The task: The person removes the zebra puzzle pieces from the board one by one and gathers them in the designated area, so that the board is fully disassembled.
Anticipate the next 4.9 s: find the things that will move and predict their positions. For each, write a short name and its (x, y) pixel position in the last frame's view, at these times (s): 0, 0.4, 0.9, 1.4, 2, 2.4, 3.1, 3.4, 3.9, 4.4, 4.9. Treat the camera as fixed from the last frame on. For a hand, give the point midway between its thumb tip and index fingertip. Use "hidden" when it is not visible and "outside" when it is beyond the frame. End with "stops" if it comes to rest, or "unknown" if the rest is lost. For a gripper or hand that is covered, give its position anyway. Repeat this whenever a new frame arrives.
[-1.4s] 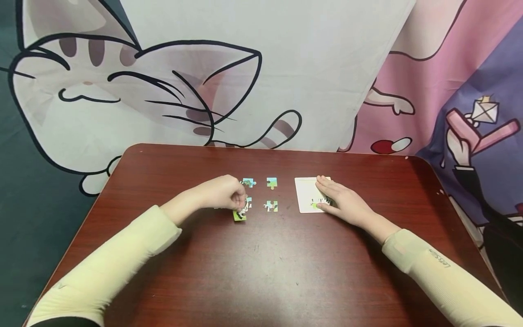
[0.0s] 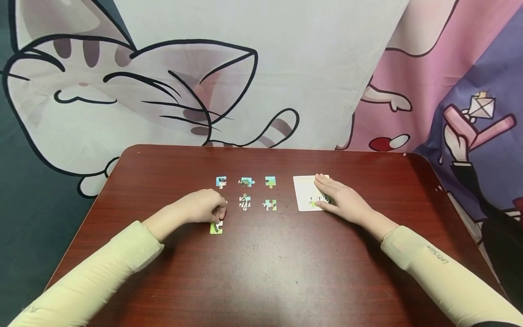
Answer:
left hand: (216, 218) (218, 220) (219, 220) (249, 216) (285, 201) (297, 193) (311, 196) (313, 201) stops

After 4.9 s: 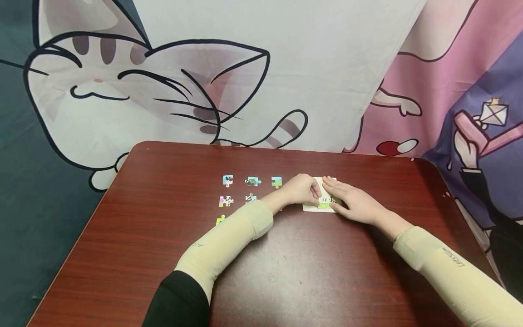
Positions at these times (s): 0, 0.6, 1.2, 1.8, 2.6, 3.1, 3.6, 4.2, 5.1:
puzzle piece with zebra legs and grass: (324, 203) (323, 203) (313, 201) (287, 198) (255, 217) (250, 224) stops
left hand: (320, 202) (321, 201) (310, 194) (281, 193) (249, 213) (244, 220) stops

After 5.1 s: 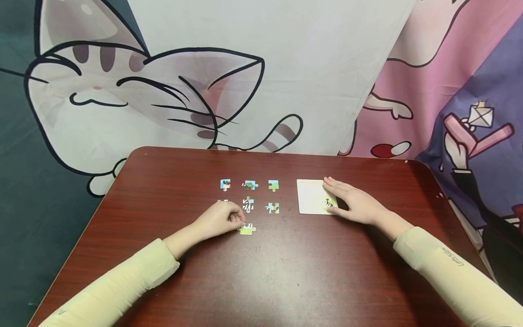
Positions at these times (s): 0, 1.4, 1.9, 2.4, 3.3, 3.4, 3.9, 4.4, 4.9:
left hand: (242, 225) (292, 198) (309, 197) (318, 199) (326, 199) stops

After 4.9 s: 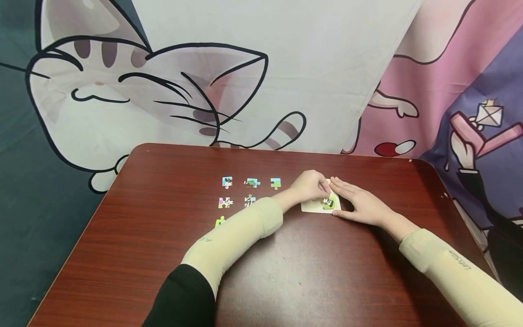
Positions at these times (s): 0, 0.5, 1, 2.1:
green corner puzzle piece with dark patch: (328, 203) (316, 200) (294, 211) (277, 232)
left hand: (329, 195) (316, 193) (294, 204) (276, 223)

